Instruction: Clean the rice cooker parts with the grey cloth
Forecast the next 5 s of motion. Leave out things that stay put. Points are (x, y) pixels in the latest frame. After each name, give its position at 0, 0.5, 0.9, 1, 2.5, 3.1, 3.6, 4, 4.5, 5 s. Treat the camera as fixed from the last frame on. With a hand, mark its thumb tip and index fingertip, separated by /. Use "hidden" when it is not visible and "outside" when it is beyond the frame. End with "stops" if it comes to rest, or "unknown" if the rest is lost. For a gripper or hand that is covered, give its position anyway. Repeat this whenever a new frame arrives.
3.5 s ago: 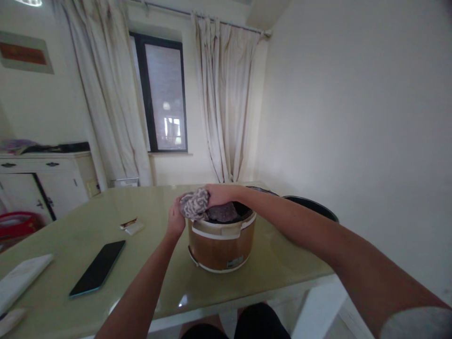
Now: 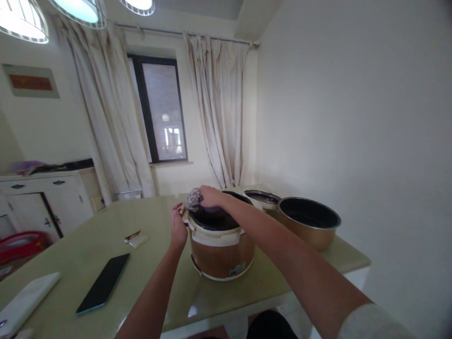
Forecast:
grey patterned cloth: (198, 201) (225, 213) (232, 202) (232, 195) hidden (233, 214) (216, 211) (238, 210) (212, 220) (239, 206)
right hand: (199, 204)/(195, 198) (231, 220)/(224, 218) (218, 208)/(217, 208) (220, 208)/(218, 210) (237, 223)/(238, 226) stops

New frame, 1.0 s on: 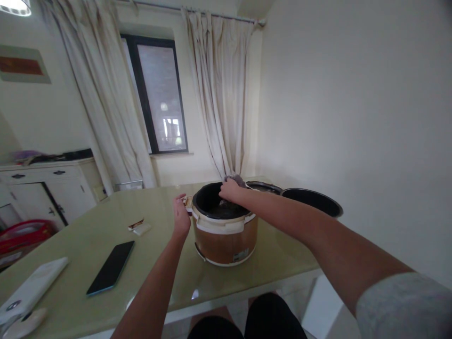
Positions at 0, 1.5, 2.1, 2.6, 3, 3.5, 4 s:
grey patterned cloth: (235, 186) hidden (237, 205) (219, 201) (241, 200) (215, 210) (242, 196)
right hand: (223, 199)/(221, 200) (241, 213)/(242, 216) stops

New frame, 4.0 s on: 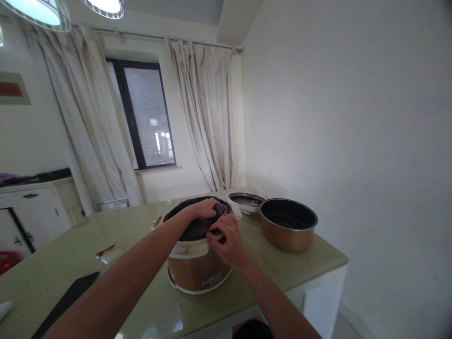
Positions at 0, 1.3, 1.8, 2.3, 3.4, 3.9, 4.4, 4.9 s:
grey patterned cloth: (218, 212) (218, 216) (190, 228) (221, 209) (197, 233) (219, 218) (201, 225) (202, 235)
left hand: (214, 216)/(220, 215) (214, 222)/(217, 224) (182, 230)/(193, 227) (217, 216)/(226, 213) (193, 238)/(203, 232) (220, 219)/(222, 217) (195, 228)/(202, 222) (203, 240)/(208, 242)

